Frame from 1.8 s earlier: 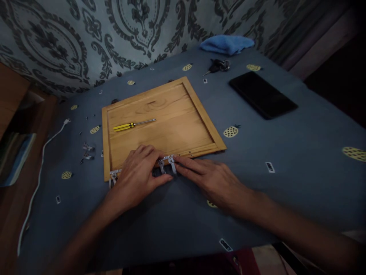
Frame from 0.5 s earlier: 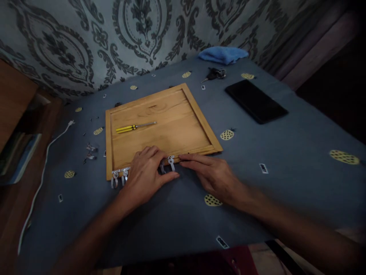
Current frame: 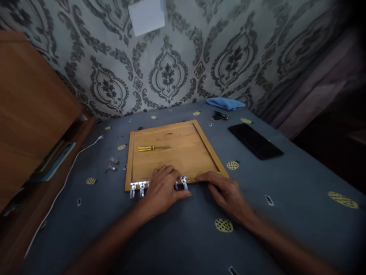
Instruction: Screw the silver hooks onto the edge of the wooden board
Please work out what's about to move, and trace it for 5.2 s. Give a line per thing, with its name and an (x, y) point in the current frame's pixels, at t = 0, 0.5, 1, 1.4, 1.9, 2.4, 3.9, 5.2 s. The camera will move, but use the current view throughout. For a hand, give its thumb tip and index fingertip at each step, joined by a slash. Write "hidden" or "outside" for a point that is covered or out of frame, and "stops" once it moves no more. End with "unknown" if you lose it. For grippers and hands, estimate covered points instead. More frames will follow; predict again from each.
yellow and black screwdriver: (153, 148) (153, 148) (152, 146) (196, 146) (205, 158) (201, 159) stops
right hand: (208, 181)/(195, 182) (168, 155)/(160, 149) (155, 147)/(151, 147) (188, 147)/(191, 145) (197, 158)/(201, 155) (193, 160)/(198, 159) (193, 165)/(195, 159) (189, 164)/(192, 163)

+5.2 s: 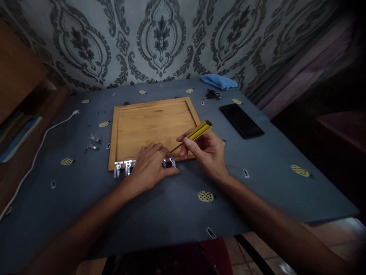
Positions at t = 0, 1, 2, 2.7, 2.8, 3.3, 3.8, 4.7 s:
yellow and black screwdriver: (193, 135) (191, 135) (183, 134) (186, 134) (189, 133) (186, 135) stops
right hand: (182, 138)/(185, 138) (186, 138)/(179, 134) (173, 141)/(176, 140) (173, 141)/(182, 139) (174, 139)/(184, 138) (173, 141)/(183, 140) (176, 139)/(177, 140) (172, 144)/(177, 140)

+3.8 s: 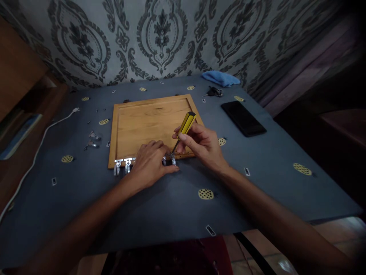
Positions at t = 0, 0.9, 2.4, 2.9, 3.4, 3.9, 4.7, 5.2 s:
right hand: (176, 136)/(177, 137) (172, 142)/(177, 137) (179, 133)/(181, 134) (177, 137)/(174, 135) (174, 140)/(180, 138) (175, 136)/(186, 136) (175, 135)/(182, 139) (178, 133)/(182, 135)

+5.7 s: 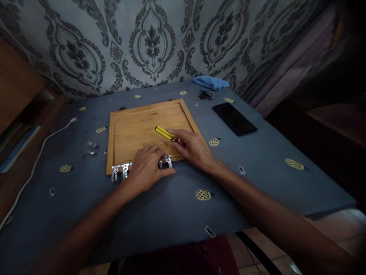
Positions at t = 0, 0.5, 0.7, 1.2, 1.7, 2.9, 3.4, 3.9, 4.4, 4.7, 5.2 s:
yellow and black screwdriver: (170, 137) (163, 146) (167, 145) stops
right hand: (171, 142)/(165, 132) (171, 149)/(165, 147) (178, 158)/(169, 155) (182, 169)/(168, 163) (181, 169)/(170, 167) (184, 170)/(169, 165) (184, 170)/(168, 167) (187, 170)/(168, 166) (185, 168)/(170, 166) (184, 167)/(171, 163) (186, 169)/(169, 166)

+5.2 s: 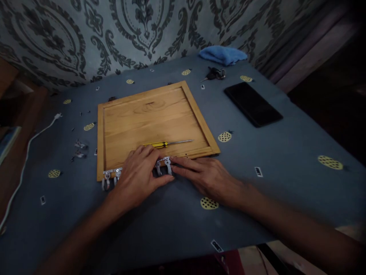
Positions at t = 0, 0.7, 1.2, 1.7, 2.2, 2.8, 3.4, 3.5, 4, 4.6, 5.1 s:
yellow and black screwdriver: (165, 144) (165, 143) (159, 137) (133, 132) (146, 140) (152, 142) (155, 143) (155, 142) (157, 142) (156, 142) (144, 133)
left hand: (170, 175)/(163, 162) (152, 148)/(153, 144) (149, 137)/(146, 137) (136, 121)/(134, 113) (150, 131)/(153, 122) (157, 136)/(161, 124) (165, 142)/(161, 120) (165, 141)/(162, 126) (164, 142)/(166, 120) (164, 141)/(166, 121) (151, 130)/(148, 107)

